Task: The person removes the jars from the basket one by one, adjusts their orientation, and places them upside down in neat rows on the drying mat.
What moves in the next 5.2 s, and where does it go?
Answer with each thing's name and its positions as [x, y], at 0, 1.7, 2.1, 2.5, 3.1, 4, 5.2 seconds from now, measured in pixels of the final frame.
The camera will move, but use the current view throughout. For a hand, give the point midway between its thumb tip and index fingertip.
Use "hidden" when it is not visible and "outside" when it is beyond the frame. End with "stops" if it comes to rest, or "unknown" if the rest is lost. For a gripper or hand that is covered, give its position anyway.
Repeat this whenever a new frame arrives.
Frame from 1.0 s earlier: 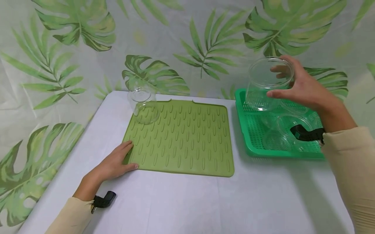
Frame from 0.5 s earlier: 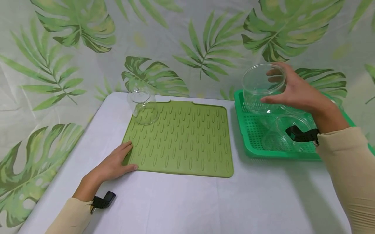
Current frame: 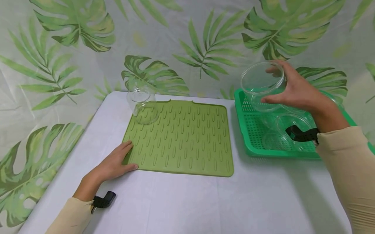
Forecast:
clear plastic jar: [263, 87] [255, 85] [243, 90] [229, 99] [223, 103] [227, 98] [219, 108]
right hand: [267, 79] [260, 83] [247, 90] [233, 100] [228, 104] [232, 99] [225, 108]

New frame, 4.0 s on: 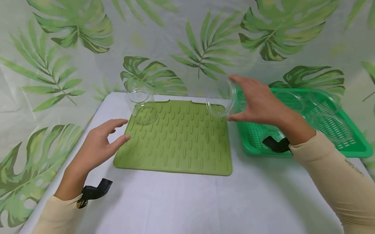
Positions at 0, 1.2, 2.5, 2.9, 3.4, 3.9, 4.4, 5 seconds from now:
clear plastic jar: [224, 98] [217, 108] [208, 117] [207, 120] [207, 121] [208, 121] [210, 119] [214, 114]
left hand: [133, 130] [206, 106] [211, 117] [209, 119] [207, 120] [203, 120] [195, 114] [193, 108]
right hand: [229, 99] [223, 108] [210, 117] [211, 121] [214, 122] [220, 122] [225, 114] [229, 109]

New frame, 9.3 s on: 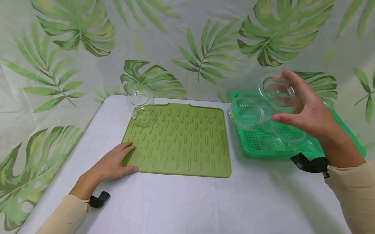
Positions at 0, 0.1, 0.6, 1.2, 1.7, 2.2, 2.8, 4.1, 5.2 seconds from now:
clear plastic jar: [262, 103] [262, 103] [253, 104] [240, 105] [224, 108] [209, 106] [199, 107] [180, 109] [175, 108]
right hand: [277, 96] [276, 95] [265, 95] [252, 95] [230, 99] [213, 96] [201, 97] [183, 99] [181, 100]

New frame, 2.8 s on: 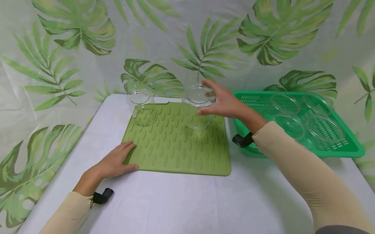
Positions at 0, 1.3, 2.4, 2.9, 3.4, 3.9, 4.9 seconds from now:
clear plastic jar: [198, 105] [179, 108] [175, 106] stops
right hand: [201, 96] [183, 98] [181, 99] stops

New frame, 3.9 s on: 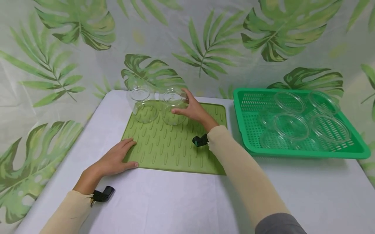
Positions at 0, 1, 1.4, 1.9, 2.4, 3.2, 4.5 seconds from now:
right hand: [179, 99] [181, 99] [185, 98] [191, 91] [221, 93] [272, 104] [288, 125]

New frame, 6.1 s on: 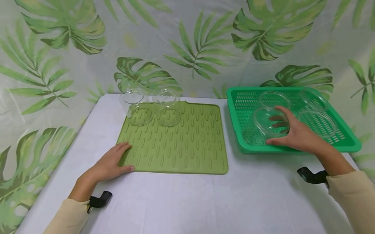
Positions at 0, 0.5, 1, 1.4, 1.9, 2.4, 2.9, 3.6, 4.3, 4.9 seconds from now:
clear plastic jar: [264, 127] [266, 122] [269, 116] [277, 107] [280, 104] [278, 102] [276, 100] [269, 103] [252, 105] [236, 107]
right hand: [272, 123] [274, 118] [279, 113] [288, 105] [289, 101] [285, 99] [282, 97] [274, 99] [255, 102] [240, 107]

